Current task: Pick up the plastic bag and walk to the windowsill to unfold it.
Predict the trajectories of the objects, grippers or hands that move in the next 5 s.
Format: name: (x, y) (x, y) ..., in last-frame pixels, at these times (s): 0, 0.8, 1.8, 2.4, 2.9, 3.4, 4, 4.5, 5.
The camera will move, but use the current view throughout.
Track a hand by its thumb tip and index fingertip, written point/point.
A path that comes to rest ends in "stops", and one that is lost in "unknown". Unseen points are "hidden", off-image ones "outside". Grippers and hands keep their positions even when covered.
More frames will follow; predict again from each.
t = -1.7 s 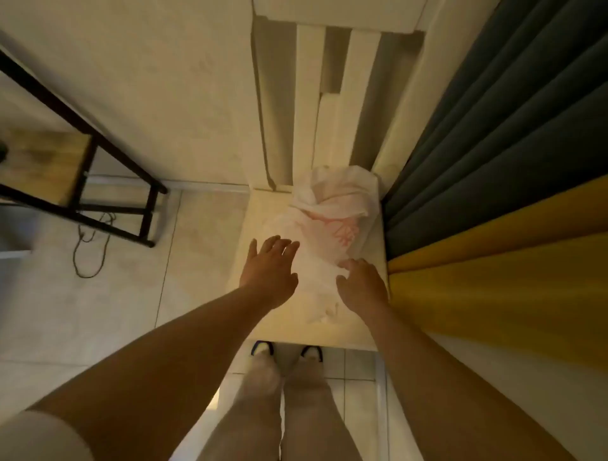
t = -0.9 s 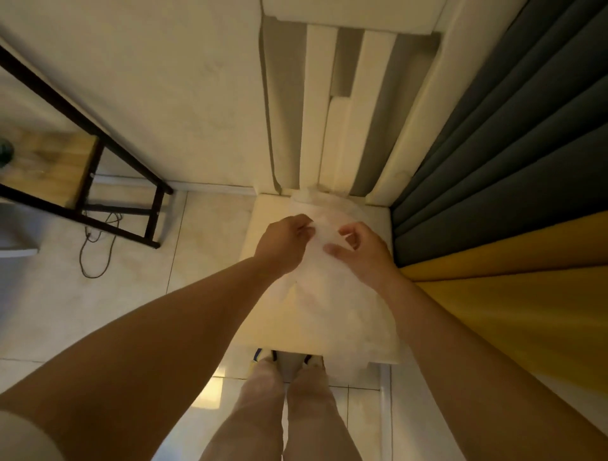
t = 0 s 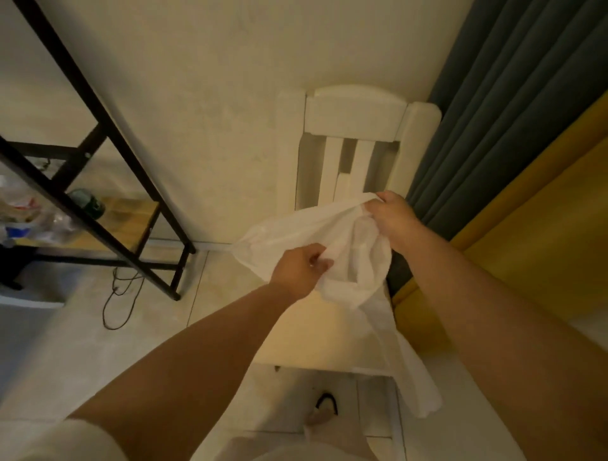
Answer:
white plastic bag with red print: (342, 261) outside hidden hidden hidden hidden hidden hidden hidden
left hand: (332, 261)/(328, 254) outside/(331, 436) outside unknown
right hand: (365, 197)/(362, 197) (360, 453)/(359, 436) unknown

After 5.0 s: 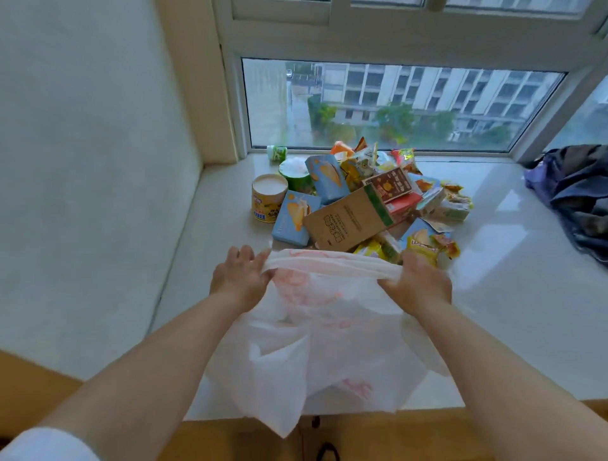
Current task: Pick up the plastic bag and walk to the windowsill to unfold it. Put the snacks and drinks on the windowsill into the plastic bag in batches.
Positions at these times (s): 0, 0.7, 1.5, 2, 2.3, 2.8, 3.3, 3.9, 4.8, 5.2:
white plastic bag with red print: (323, 333) (329, 356) (316, 367) (326, 367) stops
brown cardboard box with green stripe: (348, 220) (348, 220) (348, 220) (348, 220) (348, 220) (348, 220) (348, 220) (340, 246) (290, 216) (305, 260)
small lime-green snack packet: (308, 258) (308, 258) (308, 258) (312, 251) (311, 257) (294, 251) (292, 210) (325, 241) (286, 211) (291, 255)
small yellow snack bag: (371, 250) (371, 250) (371, 250) (369, 258) (366, 264) (362, 272) (352, 279) (366, 266) (364, 280) (361, 296)
left hand: (274, 263)/(268, 242) (320, 305)/(321, 278) (316, 287)/(308, 289) (314, 255)/(302, 250) (313, 261)/(300, 251) (299, 262)/(289, 262) (298, 218)/(283, 219) (328, 250)/(316, 247) (293, 227)/(284, 216) (300, 268)/(282, 255)
right hand: (380, 272)/(404, 255) (342, 322)/(351, 276) (351, 310)/(351, 312) (372, 265)/(380, 249) (367, 267)/(378, 242) (363, 274)/(373, 259) (351, 285)/(367, 268) (364, 253)/(366, 258) (369, 277)/(361, 273) (363, 291)/(362, 289)

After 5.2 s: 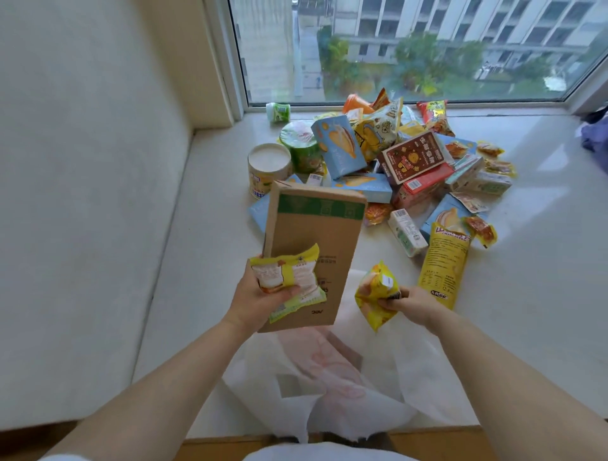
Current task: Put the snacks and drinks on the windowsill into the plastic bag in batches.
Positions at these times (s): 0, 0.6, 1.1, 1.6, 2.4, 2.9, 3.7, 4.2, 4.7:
white plastic bag with red print: (337, 380) (324, 294) (333, 291) (328, 299) (326, 304) (333, 296) (364, 310) (350, 371) (347, 358)
brown cardboard box with green stripe: (312, 252) (311, 324) (328, 296) (352, 333) stops
small lime-green snack packet: (290, 282) (297, 348) (316, 330) (316, 330) (316, 330) (316, 330) hidden hidden hidden
small yellow snack bag: (377, 296) (426, 257) (420, 268) (356, 272) (327, 272) stops
left hand: (303, 287)/(282, 261) (278, 347)/(297, 309) (316, 327)/(315, 285) (287, 272)/(286, 242) (274, 290)/(260, 252) (243, 287)/(254, 278) (230, 299)/(224, 294) (319, 332)/(331, 313) (306, 286)/(317, 269)
right hand: (380, 301)/(379, 296) (425, 263)/(430, 266) (421, 274)/(427, 276) (373, 277)/(369, 255) (376, 323)/(433, 324) (409, 333)/(410, 331) (491, 326)/(502, 297) (418, 358)/(409, 347) (410, 323)/(408, 302)

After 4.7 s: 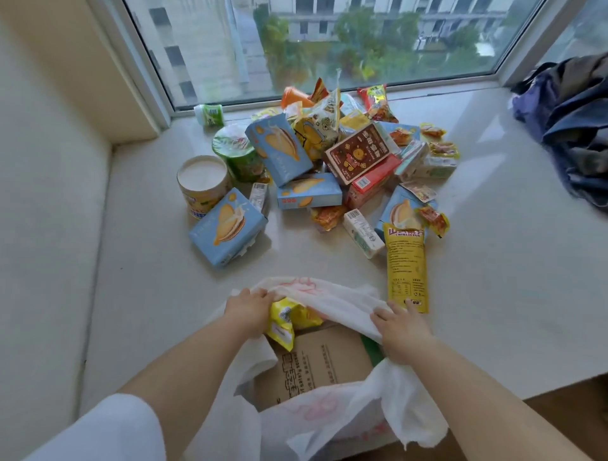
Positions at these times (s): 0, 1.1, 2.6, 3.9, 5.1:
white plastic bag with red print: (318, 380) (351, 355) (351, 355) (309, 356) (306, 362)
small orange snack packet: (328, 218) (335, 220) (345, 247) (258, 345) (258, 345)
white and green milk carton: (364, 233) (358, 241) (384, 221) (342, 300) (342, 307)
left hand: (263, 316)/(273, 292) (335, 213)/(315, 226) (328, 241)/(311, 248) (239, 314)/(220, 302) (153, 324)/(116, 322)
right hand: (376, 336)/(372, 311) (358, 241)/(370, 236) (388, 215)/(382, 223) (361, 298)/(350, 270) (256, 407)/(239, 393)

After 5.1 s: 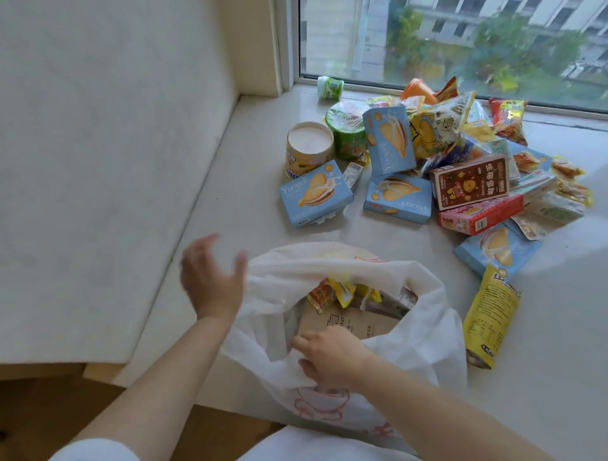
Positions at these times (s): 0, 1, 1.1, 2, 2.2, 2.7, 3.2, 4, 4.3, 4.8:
white plastic bag with red print: (342, 342) (343, 344) (341, 343) (368, 354) (363, 358) (415, 354) stops
pink and red cartoon snack box: (481, 214) (481, 214) (481, 214) (481, 214) (481, 214) (482, 214) (476, 214) (454, 230) (452, 237) (453, 236)
tall yellow chip bag: (490, 317) (490, 317) (490, 317) (490, 317) (490, 317) (486, 316) (549, 229) (535, 256) (523, 258) (522, 259)
small flat white sachet: (532, 226) (532, 226) (532, 226) (532, 226) (532, 226) (532, 226) (532, 226) (571, 259) (556, 253) (558, 255)
left hand: (242, 248)/(214, 235) (390, 302)/(396, 303) (406, 313)/(411, 305) (450, 266)/(450, 263) (445, 276)/(443, 278) (488, 227)/(480, 207) (482, 224)/(482, 200) (485, 235)/(466, 218) stops
right hand: (297, 354)/(285, 336) (429, 362)/(425, 358) (458, 375)/(459, 357) (512, 325)/(516, 319) (460, 320)/(450, 326) (479, 302)/(493, 317) (558, 213)/(543, 234) (538, 237)/(548, 253) (522, 238)/(533, 261) (521, 241)/(535, 259)

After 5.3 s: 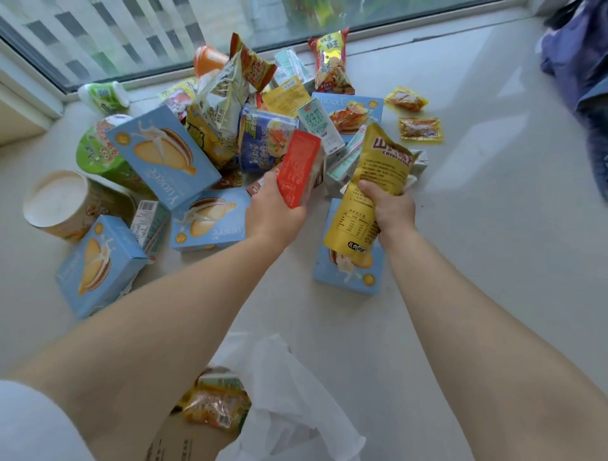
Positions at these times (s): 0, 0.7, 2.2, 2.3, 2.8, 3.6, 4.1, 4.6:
white plastic bag with red print: (275, 404) (275, 404) (275, 404) (275, 404) (275, 404) (204, 417) (198, 417) (186, 428)
pink and red cartoon snack box: (300, 170) (269, 141) (98, 285) (60, 327) outside outside stops
tall yellow chip bag: (369, 193) (331, 153) (200, 319) (147, 377) (167, 440) outside outside outside
white and green milk carton: (348, 160) (362, 132) hidden hidden (226, 342) (160, 379) (63, 437) (48, 424)
left hand: (306, 191)/(282, 180) (279, 157)/(256, 147) (143, 306)/(124, 279) (103, 349)/(82, 316) outside/(93, 429) (55, 429)/(14, 386) outside outside
right hand: (351, 182)/(368, 184) (317, 140)/(328, 146) (207, 285)/(202, 269) (153, 340)/(159, 309) (169, 412)/(201, 359) outside/(168, 403) outside/(78, 451) outside/(35, 431)

